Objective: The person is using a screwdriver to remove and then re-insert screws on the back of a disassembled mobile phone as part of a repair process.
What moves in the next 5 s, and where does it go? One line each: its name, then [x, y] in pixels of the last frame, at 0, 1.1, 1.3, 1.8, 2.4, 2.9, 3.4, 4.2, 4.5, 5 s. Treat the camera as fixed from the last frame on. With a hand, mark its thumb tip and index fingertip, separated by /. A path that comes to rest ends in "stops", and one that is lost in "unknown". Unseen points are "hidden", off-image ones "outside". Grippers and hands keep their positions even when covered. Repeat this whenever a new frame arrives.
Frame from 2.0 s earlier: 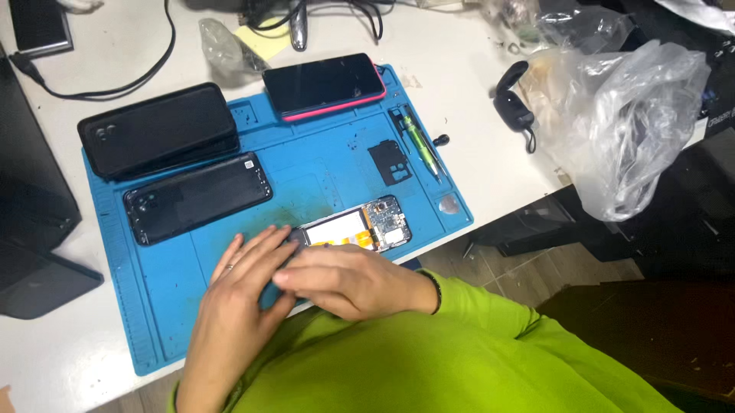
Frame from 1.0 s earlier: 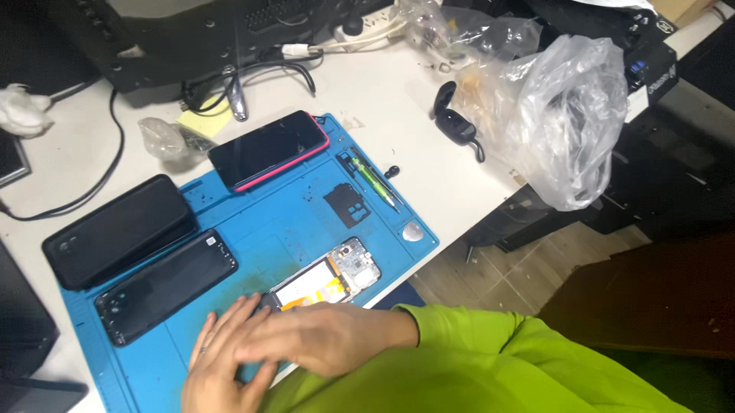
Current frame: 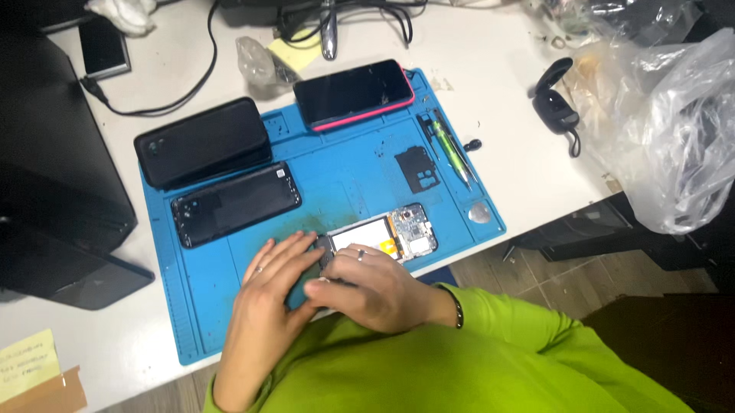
silver precision screwdriver: [325, 279] [434, 172] [429, 173] stops
left hand: [324, 293]/[323, 250] [305, 214]/[309, 210] [305, 207]/[304, 215] [295, 228]/[294, 228] [334, 282]/[331, 281] [336, 280]/[332, 281] [336, 287]/[340, 280] [342, 286]/[343, 284] [347, 293]/[344, 285] [341, 292]/[340, 287]
right hand: [320, 293]/[312, 288] [425, 180]/[453, 128] [421, 183]/[446, 129] [419, 183]/[444, 131] [414, 187]/[440, 133] stops

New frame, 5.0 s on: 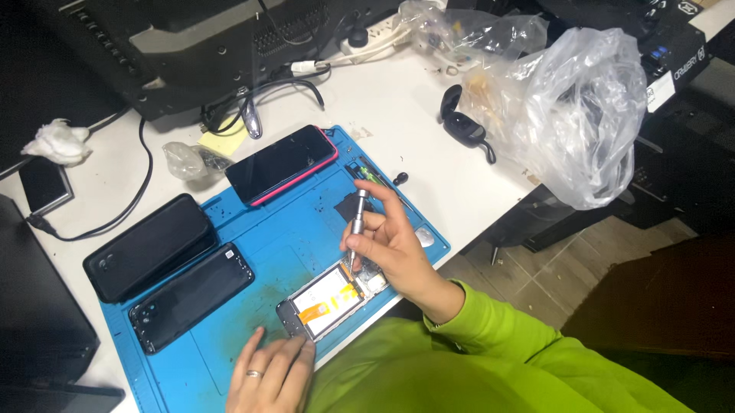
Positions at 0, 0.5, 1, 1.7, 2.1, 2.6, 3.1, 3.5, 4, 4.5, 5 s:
silver precision screwdriver: [357, 226] [358, 227] [357, 226] [357, 227] [345, 237] [304, 310] [301, 312] [300, 325] [290, 330] [289, 334] [282, 341]
left hand: [313, 357]/[311, 352] [315, 356]/[311, 352] [312, 355]/[313, 350] [298, 358]/[307, 348] [301, 355]/[293, 343] [294, 356]/[292, 351] [295, 355]/[292, 352] [297, 355]/[294, 349] [295, 354]/[291, 352] [294, 354]/[288, 353] [313, 362]/[291, 359]
right hand: [347, 241]/[357, 183] [349, 241]/[357, 184] [347, 241]/[358, 183] [347, 241]/[357, 186] [333, 251]/[348, 195] [310, 326]/[298, 271] [307, 327]/[293, 277] [304, 341]/[288, 301] [293, 348]/[271, 315] [297, 341]/[274, 316] [291, 350]/[268, 332]

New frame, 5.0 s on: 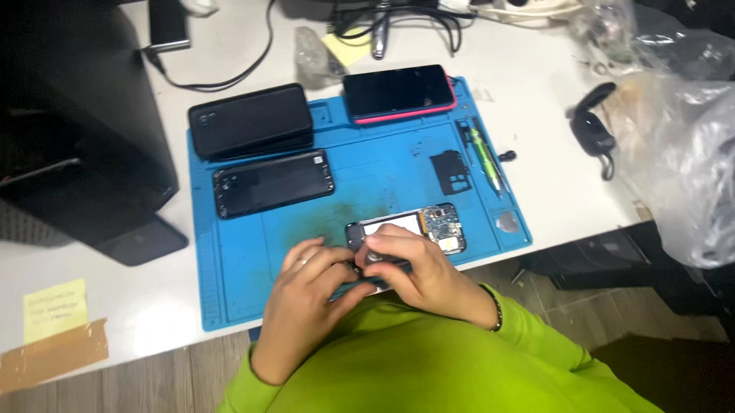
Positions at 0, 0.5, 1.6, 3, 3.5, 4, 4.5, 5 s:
silver precision screwdriver: [372, 256] [374, 250] [440, 209] [448, 192] [448, 192] [450, 191] [492, 180] [489, 201]
left hand: [375, 289]/[355, 278] [352, 274]/[343, 281] [349, 275]/[344, 254] [354, 196]/[350, 206] [352, 192]/[352, 192] [346, 209]/[347, 209] [349, 206]/[344, 209] [366, 290]/[365, 285]
right hand: [370, 268]/[368, 241] [367, 266]/[374, 225] [426, 224]/[469, 172] [431, 201]/[477, 159] [431, 204]/[478, 158] [430, 205]/[477, 161] [468, 196]/[514, 143] [475, 217]/[492, 167]

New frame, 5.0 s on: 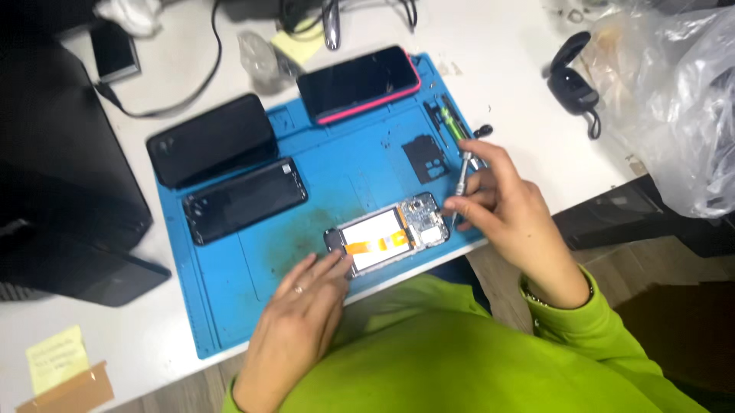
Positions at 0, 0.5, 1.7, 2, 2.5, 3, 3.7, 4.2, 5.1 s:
silver precision screwdriver: [462, 185] [453, 180] [492, 146] [505, 144] [502, 144] [501, 146] [499, 146] [463, 195] [436, 217]
black plastic motherboard cover: [425, 158] [425, 158] [432, 159] [433, 144] [413, 220] [417, 222] [417, 222] [415, 222] [412, 228]
left hand: [346, 298]/[344, 293] [329, 269]/[331, 261] [435, 197]/[416, 153] [417, 145]/[414, 164] [390, 204]/[402, 200] [412, 249]/[409, 201] [415, 250]/[408, 207] [415, 253]/[397, 204] [413, 249]/[391, 214]
right hand: [449, 204]/[459, 148] [444, 202]/[450, 140] [483, 153]/[525, 103] [494, 152]/[541, 104] [495, 148]/[535, 102] [493, 153]/[533, 104] [490, 153]/[530, 103] [440, 209]/[430, 172] [428, 241]/[420, 206]

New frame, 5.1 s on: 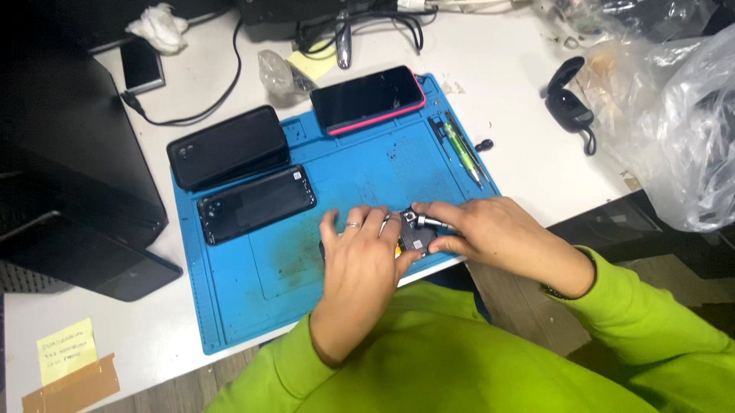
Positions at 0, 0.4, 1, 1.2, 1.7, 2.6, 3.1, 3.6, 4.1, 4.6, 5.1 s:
silver precision screwdriver: [440, 224] [459, 214] [440, 265] [457, 240] [506, 168] [441, 221] [458, 176] [469, 154] [479, 170] [439, 224] [446, 227]
left hand: [417, 255]/[396, 220] [403, 247]/[394, 219] [420, 281]/[415, 254] [415, 283]/[410, 254] [414, 286]/[409, 255] [413, 280]/[415, 251] [411, 270]/[409, 261] [391, 269]/[402, 236] [395, 257]/[408, 243] [390, 264]/[412, 246] [402, 278]/[416, 252]
right hand: [432, 247]/[424, 213] [441, 231]/[426, 200] [437, 267]/[428, 244] [429, 260]/[432, 245] [520, 162]/[482, 139] [430, 248]/[419, 204] [483, 184]/[445, 149] [465, 172]/[494, 110] [460, 178]/[452, 164] [432, 247]/[416, 202] [436, 248]/[418, 205]

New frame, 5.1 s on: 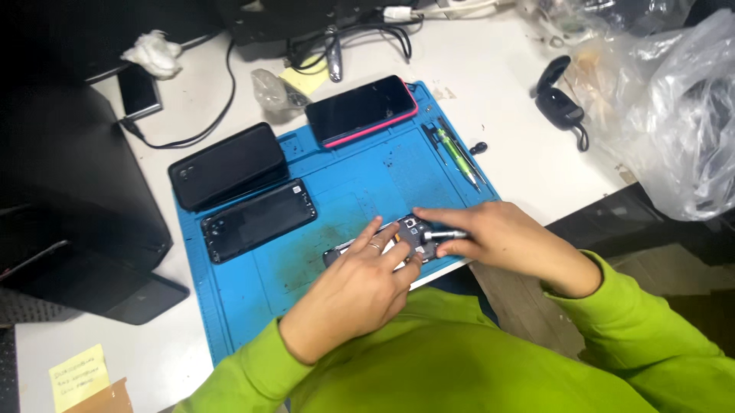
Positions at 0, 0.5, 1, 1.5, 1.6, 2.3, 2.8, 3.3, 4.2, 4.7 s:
silver precision screwdriver: [446, 234] [438, 231] [437, 164] [447, 162] [447, 161] [451, 161] [450, 163] [450, 163] [448, 163] [435, 166]
left hand: [405, 287]/[418, 261] [404, 294]/[418, 264] [351, 226]/[363, 201] [346, 201]/[343, 207] [348, 203]/[346, 206] [352, 200]/[351, 199] [380, 211]/[378, 211] [390, 214]/[389, 218] [397, 213]/[398, 221] [392, 269]/[406, 238]
right hand: [438, 255]/[417, 214] [432, 253]/[427, 216] [444, 176]/[444, 111] [443, 172]/[455, 122] [444, 171]/[456, 121] [444, 171]/[464, 124] [444, 172]/[463, 124] [443, 173]/[462, 124] [442, 174]/[460, 125] [427, 184]/[441, 130]

